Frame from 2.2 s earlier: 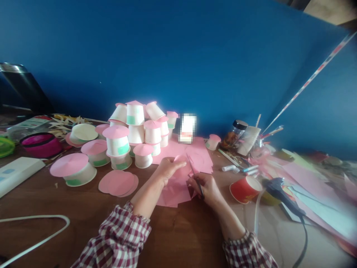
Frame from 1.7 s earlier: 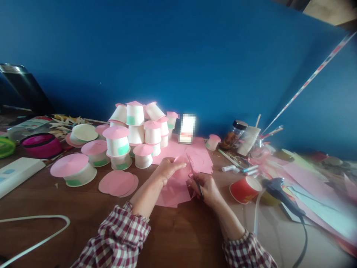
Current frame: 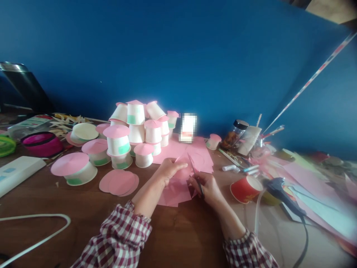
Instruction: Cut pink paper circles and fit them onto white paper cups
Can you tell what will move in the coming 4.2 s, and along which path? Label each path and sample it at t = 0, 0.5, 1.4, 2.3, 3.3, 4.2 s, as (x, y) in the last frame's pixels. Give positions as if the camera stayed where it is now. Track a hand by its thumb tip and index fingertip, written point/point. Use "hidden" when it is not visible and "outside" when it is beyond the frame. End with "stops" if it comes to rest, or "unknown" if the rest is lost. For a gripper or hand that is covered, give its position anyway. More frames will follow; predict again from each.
black-handled scissors: (197, 178) (197, 178) (197, 178) (201, 170) (201, 167) (198, 171)
pink paper circle: (182, 164) (182, 164) (180, 163) (171, 183) (125, 181) (125, 181)
left hand: (189, 164)/(185, 165) (188, 164)/(184, 166) (185, 163)/(182, 164) (171, 179)/(170, 173) (166, 181)/(166, 177) (186, 178)/(187, 179)
right hand: (188, 180)/(191, 185) (188, 180)/(190, 185) (190, 179)/(192, 184) (196, 174)/(202, 174) (198, 173)/(203, 167) (197, 175)/(197, 174)

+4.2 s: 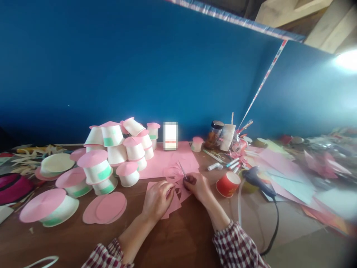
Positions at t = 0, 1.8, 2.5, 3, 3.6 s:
clear jar with dark lid: (215, 135) hidden (215, 137) (215, 132) (202, 146)
left hand: (173, 188)/(175, 188) (172, 190)/(177, 189) (172, 189)/(177, 191) (172, 189)/(177, 189) (168, 172)/(166, 147)

